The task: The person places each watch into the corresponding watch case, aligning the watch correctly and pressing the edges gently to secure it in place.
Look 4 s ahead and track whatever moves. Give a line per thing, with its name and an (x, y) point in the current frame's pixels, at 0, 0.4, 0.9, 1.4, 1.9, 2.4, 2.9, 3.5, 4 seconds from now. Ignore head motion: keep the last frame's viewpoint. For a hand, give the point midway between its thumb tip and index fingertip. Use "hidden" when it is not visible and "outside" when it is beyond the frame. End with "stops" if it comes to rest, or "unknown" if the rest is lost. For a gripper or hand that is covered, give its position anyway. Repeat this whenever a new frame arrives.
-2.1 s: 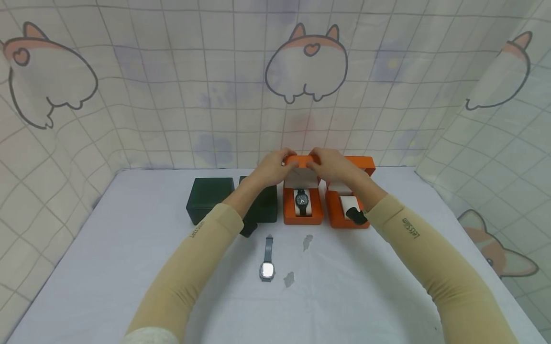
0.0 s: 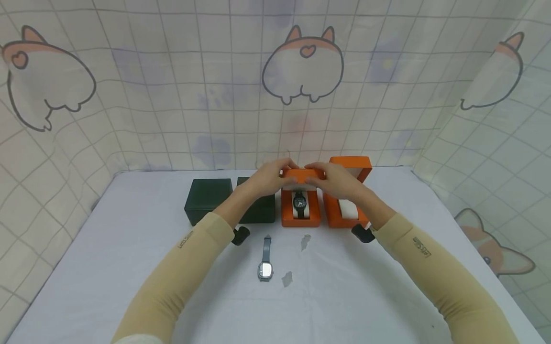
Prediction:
left hand: (296, 175) (296, 177) (297, 180) (297, 183) (297, 186) (296, 188) (296, 190) stops
right hand: (304, 175) (305, 178) (305, 181) (305, 183) (306, 185) (305, 188) (305, 190) stops

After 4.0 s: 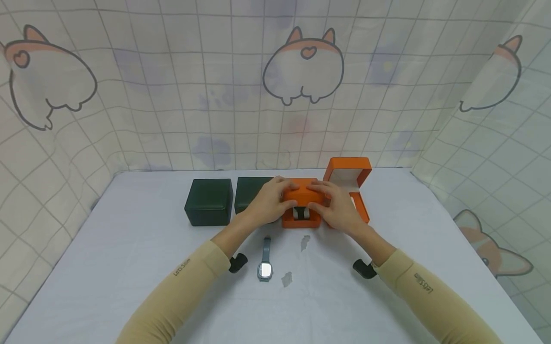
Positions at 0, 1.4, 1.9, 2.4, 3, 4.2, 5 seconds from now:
left hand: (297, 194) (299, 204) (300, 203) (300, 205) (298, 211) (279, 236) (274, 238)
right hand: (306, 195) (307, 203) (307, 203) (310, 205) (330, 202) (340, 205) (342, 203)

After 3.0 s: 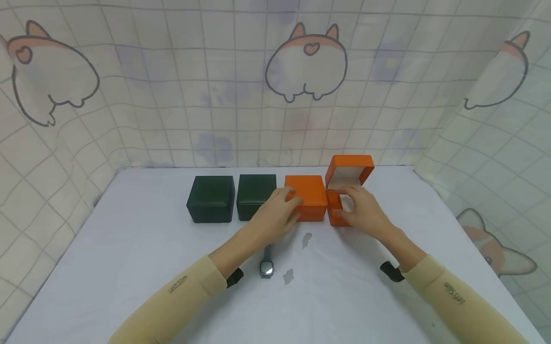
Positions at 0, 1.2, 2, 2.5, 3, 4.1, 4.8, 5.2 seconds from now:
white watch pillow: (348, 203) (348, 203) (347, 203) (348, 201) (348, 200) (347, 206) (324, 228) (315, 237)
left hand: (300, 208) (280, 233) (276, 235) (270, 237) (267, 244) (267, 254) stops
right hand: (332, 200) (342, 203) (344, 201) (344, 201) (346, 199) (345, 205) (322, 228) (314, 234)

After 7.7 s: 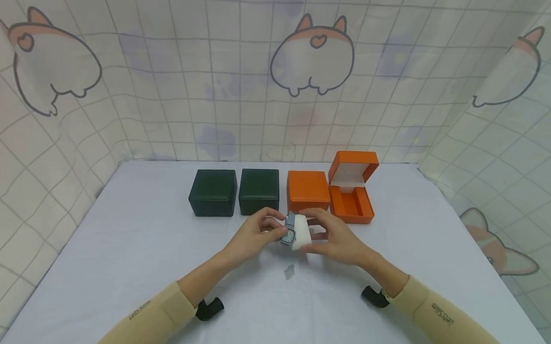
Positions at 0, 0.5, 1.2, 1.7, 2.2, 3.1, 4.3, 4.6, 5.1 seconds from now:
silver wristwatch with gray strap: (288, 234) (288, 230) (290, 226) (288, 222) (288, 221) (289, 224) stops
white watch pillow: (300, 232) (301, 230) (300, 226) (298, 224) (297, 224) (295, 222) (292, 224) stops

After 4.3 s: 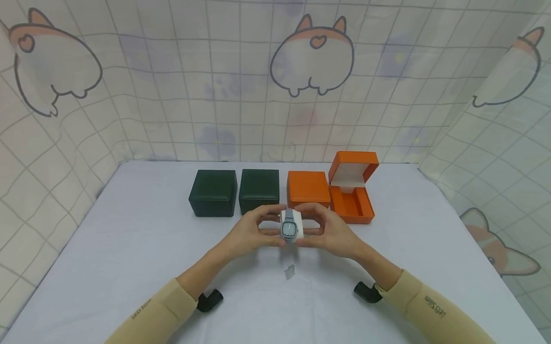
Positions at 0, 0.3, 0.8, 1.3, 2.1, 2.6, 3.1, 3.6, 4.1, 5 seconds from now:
silver wristwatch with gray strap: (289, 229) (290, 229) (290, 226) (291, 224) (293, 222) (293, 221) (291, 219) (291, 217) (291, 217) (306, 216)
white watch pillow: (292, 225) (291, 224) (290, 222) (290, 220) (292, 220) (292, 220) (291, 220) (291, 219) (291, 220) (304, 218)
left hand: (284, 223) (285, 222) (285, 220) (286, 218) (292, 220) (292, 219) (291, 217) stops
right hand: (294, 223) (293, 222) (292, 220) (292, 218) (295, 216) (294, 217) (293, 216) (293, 216) (292, 216) (306, 214)

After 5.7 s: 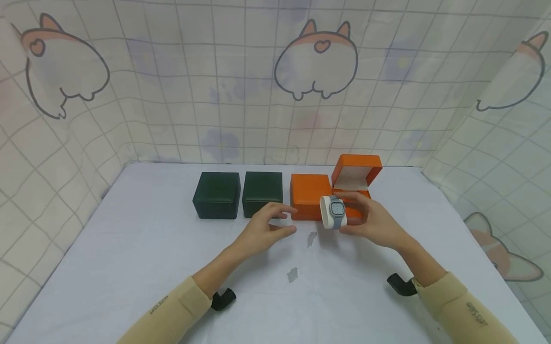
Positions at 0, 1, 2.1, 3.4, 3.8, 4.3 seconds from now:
silver wristwatch with gray strap: (337, 209) (361, 196) (356, 200) stops
white watch pillow: (332, 212) (359, 199) (355, 203) stops
left hand: (294, 219) (296, 221) (309, 220) (326, 201) (329, 183) (336, 168)
right hand: (333, 210) (358, 196) (354, 199) (381, 172) (376, 159) (363, 155)

